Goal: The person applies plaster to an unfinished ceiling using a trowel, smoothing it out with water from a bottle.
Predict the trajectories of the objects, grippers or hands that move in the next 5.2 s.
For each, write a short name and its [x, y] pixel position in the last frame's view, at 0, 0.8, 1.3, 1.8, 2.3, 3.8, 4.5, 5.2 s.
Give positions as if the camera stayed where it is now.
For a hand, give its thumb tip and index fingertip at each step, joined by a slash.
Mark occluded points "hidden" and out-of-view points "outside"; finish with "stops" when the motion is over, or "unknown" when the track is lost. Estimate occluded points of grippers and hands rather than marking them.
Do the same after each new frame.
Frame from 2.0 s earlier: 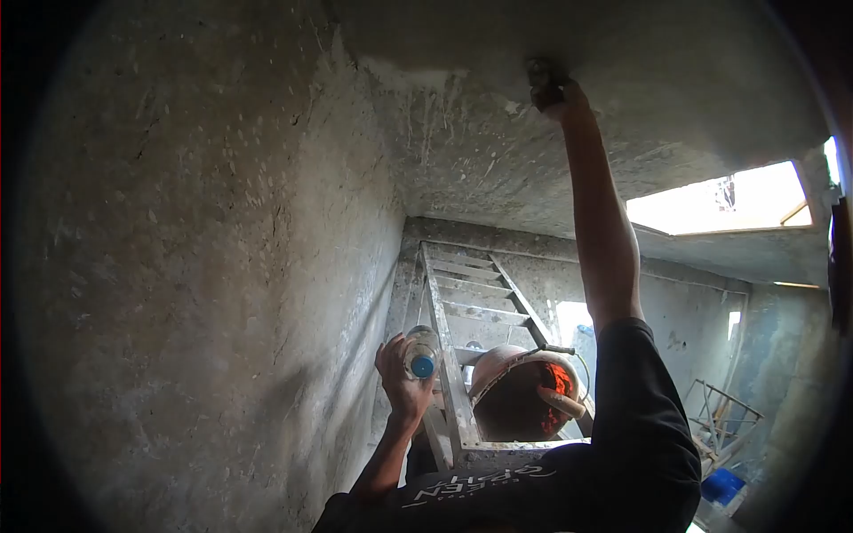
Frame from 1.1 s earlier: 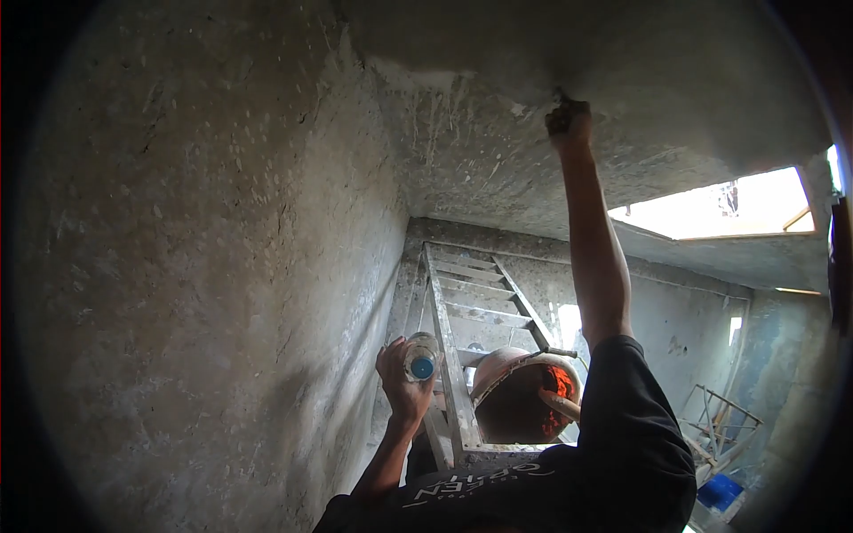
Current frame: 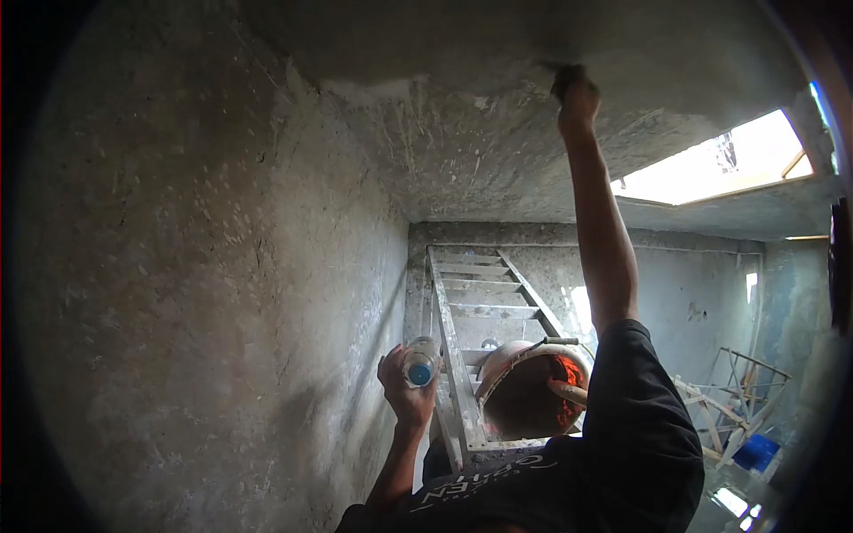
clear plastic bottle with blue cap: [421, 364] [423, 363] [418, 367] [443, 395] [507, 428] [505, 427] [523, 446] [612, 505]
small plaster-covered smoothing pad: [565, 80] [542, 63] [566, 56] [615, 280] [639, 379] [612, 387] [611, 401] [656, 430]
left hand: [439, 365]/[407, 349] [440, 366]/[408, 352] [437, 371]/[403, 357] [462, 396]/[430, 383] [517, 427]/[499, 419] [518, 426]/[498, 418] [536, 443]/[518, 433] [629, 519]/[641, 456]
right hand: [575, 61]/[561, 67] [547, 55]/[535, 63] [570, 48]/[553, 53] [626, 273]/[615, 276] [651, 378]/[643, 374] [625, 388]/[624, 385] [625, 403]/[640, 380] [655, 432]/[685, 412]

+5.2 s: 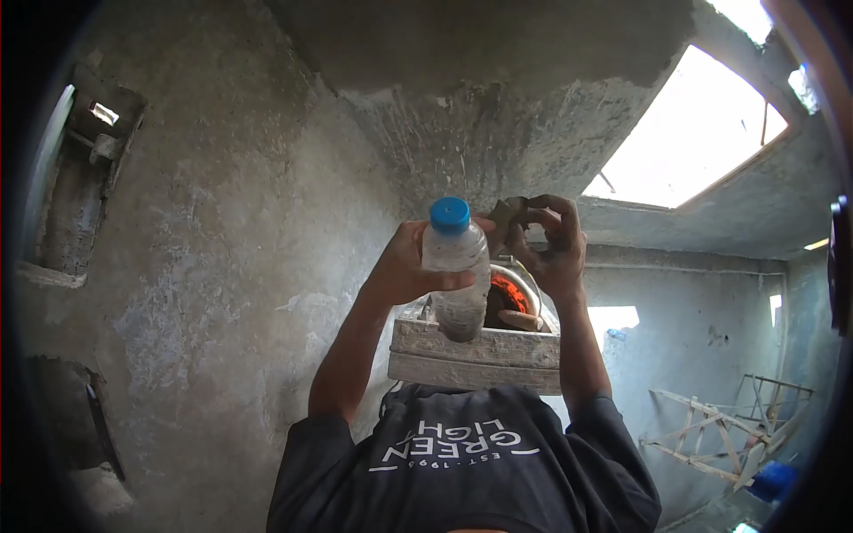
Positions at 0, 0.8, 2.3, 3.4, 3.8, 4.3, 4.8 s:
clear plastic bottle with blue cap: [456, 270] [457, 271] [459, 278] [426, 198] [430, 189] [449, 170] [455, 177]
small plaster-covered smoothing pad: [505, 223] [506, 217] [511, 227] [515, 162] [479, 86] [484, 84] [497, 78]
left hand: [476, 288]/[482, 229] [448, 252]/[464, 206] [456, 255]/[477, 215] [443, 208]/[429, 179] [444, 188]/[419, 174] [466, 167]/[440, 155] [469, 175]/[449, 164]
right hand: [510, 229]/[530, 203] [518, 225]/[539, 208] [518, 259]/[523, 214] [520, 154]/[515, 155] [479, 83]/[475, 76] [491, 76]/[486, 76] [501, 69]/[496, 68]

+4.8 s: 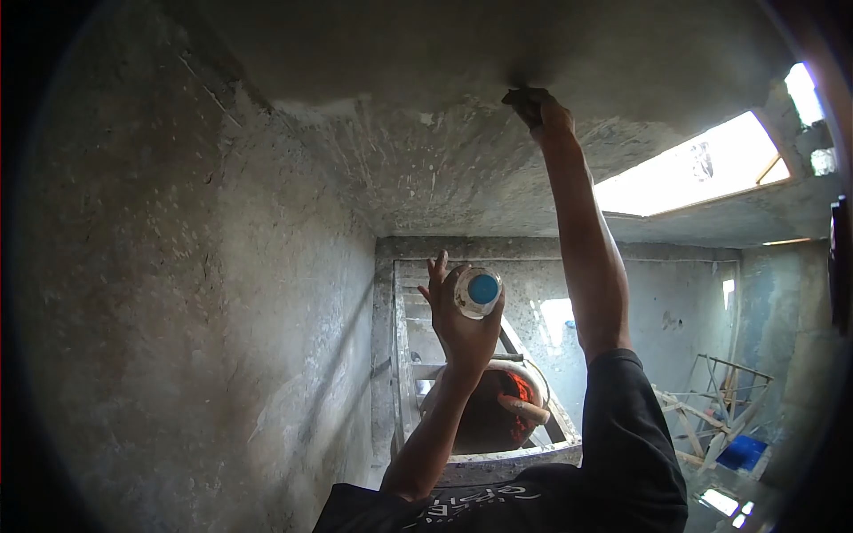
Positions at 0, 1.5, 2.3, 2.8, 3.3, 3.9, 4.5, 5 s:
clear plastic bottle with blue cap: [477, 293] hidden [460, 286] [401, 301] [394, 316] [393, 334] [401, 402] [358, 463]
small plaster-covered smoothing pad: [522, 103] [522, 73] [527, 71] [512, 76] [530, 76] [546, 123] [554, 355] [475, 405]
right hand: [533, 91]/[523, 86] [527, 51]/[510, 43] [539, 61]/[517, 52] [532, 58]/[513, 52] [546, 59]/[528, 49] [562, 117]/[545, 103] [568, 356]/[557, 347] [465, 406]/[472, 404]

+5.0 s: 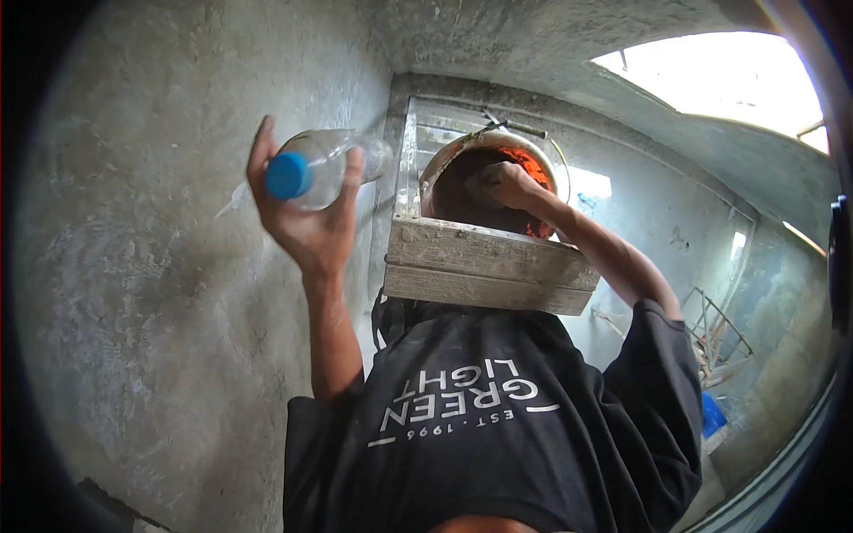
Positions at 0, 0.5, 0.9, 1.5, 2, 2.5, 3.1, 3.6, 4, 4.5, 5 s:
clear plastic bottle with blue cap: [327, 167] [292, 210] [307, 197] [309, 200] [306, 203] [316, 197] [416, 104] [463, 59] [454, 54] [436, 58] [437, 65]
small plaster-covered smoothing pad: [484, 188] [488, 229] hidden hidden hidden [482, 175] [572, 61] outside outside outside outside
left hand: [360, 157]/[281, 128] [306, 205]/[256, 194] [316, 192]/[266, 180] [326, 192]/[280, 183] [323, 195]/[286, 189] [337, 187]/[295, 176] [435, 106]/[390, 76] [482, 67]/[452, 38] [475, 65]/[447, 32] [459, 69]/[432, 38] [458, 74]/[434, 44]
right hand: [473, 185]/[481, 189] [482, 231]/[475, 226] [485, 215]/[487, 208] [471, 221]/[471, 220] [469, 224]/[468, 221] [492, 169]/[483, 165] [591, 56]/[581, 52] outside outside outside outside

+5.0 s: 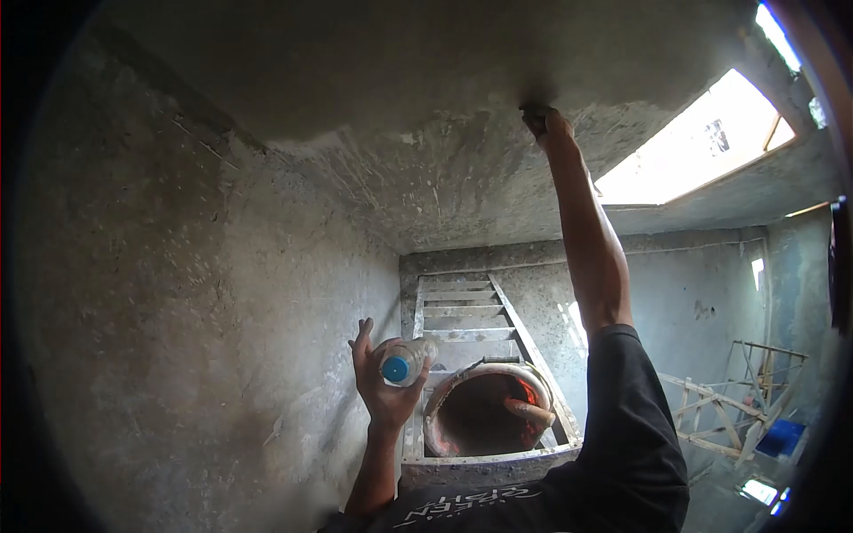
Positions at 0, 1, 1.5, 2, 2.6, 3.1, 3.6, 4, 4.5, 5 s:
small plaster-covered smoothing pad: [533, 119] [545, 117] [560, 83] [530, 99] [527, 96] [522, 104] [519, 115] [534, 110] [540, 80] [519, 93]
right hand: [534, 106]/[531, 101] [551, 107]/[543, 99] [570, 83]/[561, 72] [538, 85]/[532, 78] [530, 84]/[526, 77] [529, 89]/[521, 83] [523, 99]/[518, 92] [540, 95]/[529, 88] [549, 63]/[533, 57] [529, 73]/[513, 66]

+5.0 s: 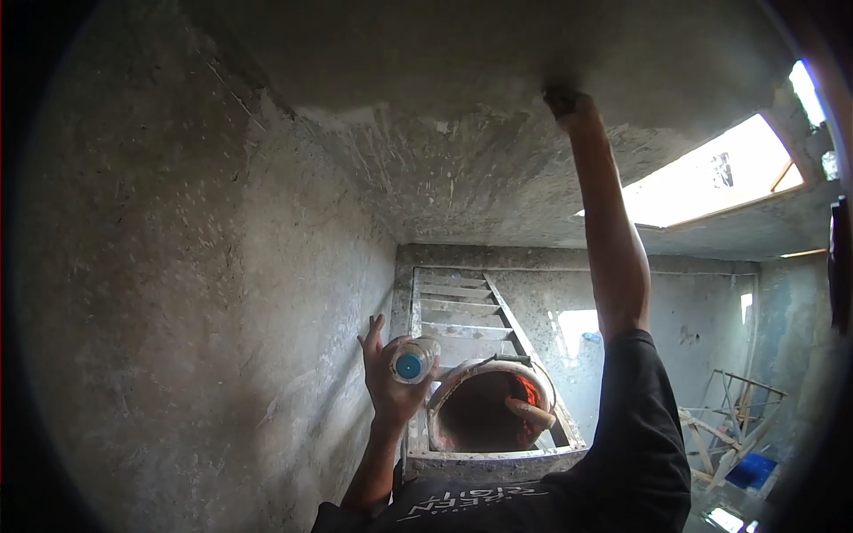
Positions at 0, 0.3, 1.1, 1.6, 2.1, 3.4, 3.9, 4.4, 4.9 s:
small plaster-covered smoothing pad: [560, 101] [567, 132] [549, 101] [539, 113] [542, 118] [536, 87] [529, 115] [559, 90] [561, 59]
right hand: [573, 84]/[558, 75] [577, 115]/[566, 109] [556, 83]/[545, 75] [549, 94]/[535, 88] [558, 90]/[543, 81] [547, 73]/[533, 68] [537, 93]/[521, 96] [570, 69]/[551, 66] [572, 47]/[552, 41]

